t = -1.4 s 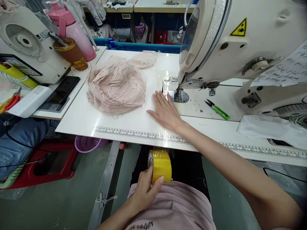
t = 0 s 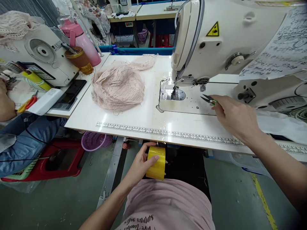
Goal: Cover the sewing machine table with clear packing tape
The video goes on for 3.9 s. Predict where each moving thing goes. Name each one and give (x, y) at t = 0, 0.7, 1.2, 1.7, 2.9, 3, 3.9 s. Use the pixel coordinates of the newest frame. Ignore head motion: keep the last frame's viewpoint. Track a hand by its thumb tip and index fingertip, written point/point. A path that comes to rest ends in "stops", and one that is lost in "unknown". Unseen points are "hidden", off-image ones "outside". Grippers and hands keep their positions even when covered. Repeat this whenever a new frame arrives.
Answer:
yellowish packing tape roll: (156, 162) (155, 162) (154, 163) (155, 164) (143, 177) (142, 179) (143, 188)
green thread snips: (212, 102) hidden hidden (167, 148) (216, 111) (223, 110) (223, 110)
left hand: (158, 153)/(156, 145) (160, 151)/(157, 147) (161, 158)/(162, 150) (160, 158)/(161, 156) (148, 175)/(150, 174) (148, 178)/(149, 176) (149, 189)/(150, 185)
right hand: (217, 105)/(208, 98) (186, 147)/(178, 142) (185, 151)/(175, 146) (177, 152)/(168, 146) (207, 114)/(209, 104) (191, 128)/(190, 114) (159, 158)/(147, 153)

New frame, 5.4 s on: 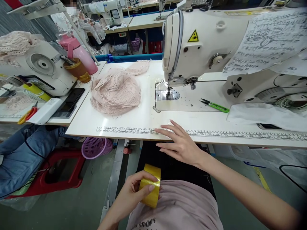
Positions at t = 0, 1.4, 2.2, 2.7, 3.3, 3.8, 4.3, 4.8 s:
yellowish packing tape roll: (150, 185) (198, 182) (175, 177) (172, 178) (174, 178) (179, 163) (193, 172) (197, 177)
left hand: (155, 183)/(156, 183) (204, 186)/(198, 172) (176, 180)/(176, 169) (174, 182)/(173, 169) (175, 181)/(175, 170) (182, 168)/(180, 152) (206, 191)/(206, 168) (209, 199)/(209, 172)
right hand: (161, 146)/(156, 142) (185, 90)/(181, 89) (160, 105)/(157, 107) (170, 108)/(169, 100) (159, 114)/(157, 109) (194, 167)/(195, 162) (193, 171)/(187, 150) (200, 172)/(189, 159)

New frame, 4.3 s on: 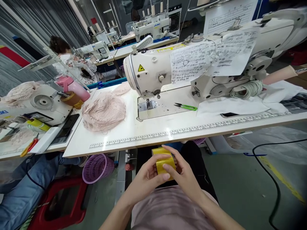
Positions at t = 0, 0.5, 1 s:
yellowish packing tape roll: (164, 164) (169, 168) (174, 168)
left hand: (169, 175)/(171, 158) (174, 182)/(177, 162) (172, 178)/(175, 155)
right hand: (164, 163)/(162, 148) (170, 163)/(165, 155) (172, 161)/(170, 157)

